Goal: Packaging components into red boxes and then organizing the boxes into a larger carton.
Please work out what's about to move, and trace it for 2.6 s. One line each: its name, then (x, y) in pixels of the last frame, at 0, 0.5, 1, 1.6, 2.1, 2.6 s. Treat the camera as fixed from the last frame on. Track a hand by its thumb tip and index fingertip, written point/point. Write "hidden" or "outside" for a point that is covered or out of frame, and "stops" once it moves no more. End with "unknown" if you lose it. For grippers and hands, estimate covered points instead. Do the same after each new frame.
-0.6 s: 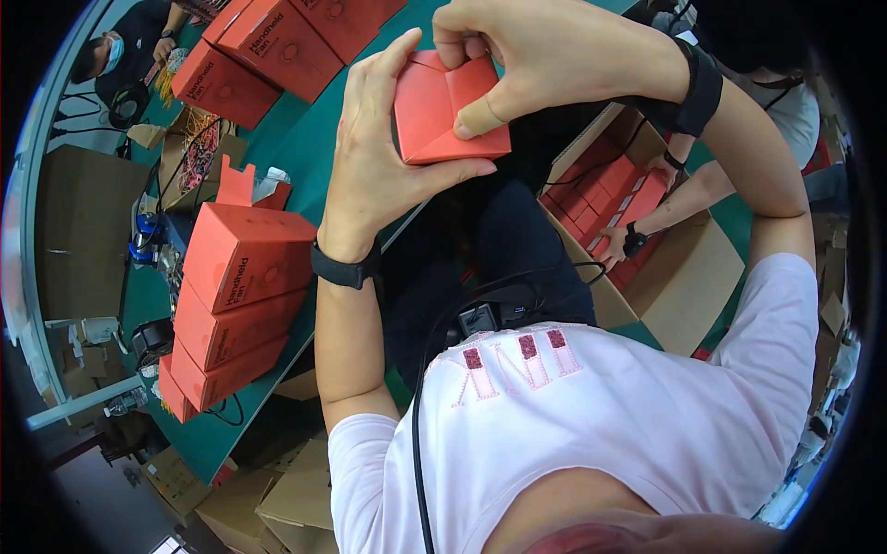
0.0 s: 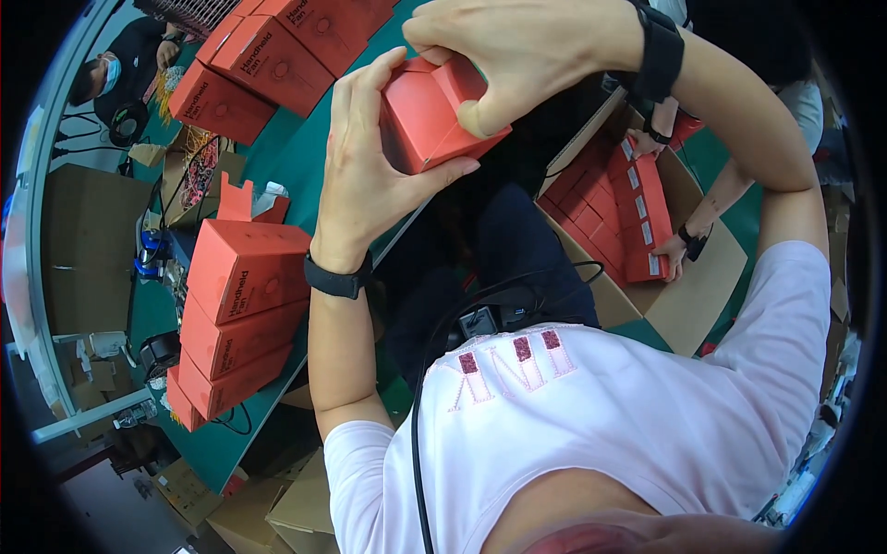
red cardboard product box: (441, 114) (388, 145) (399, 143) (435, 120) (366, 130) (334, 149)
left hand: (464, 166)/(401, 54) (417, 166)/(376, 102) (414, 173)/(348, 113) (499, 155)/(386, 105) (436, 140)/(417, 77) (434, 132)/(397, 88)
right hand: (474, 105)/(475, 56) (438, 112)/(432, 98) (442, 112)/(434, 109) (474, 100)/(457, 69) (441, 81)/(449, 79) (475, 62)/(492, 62)

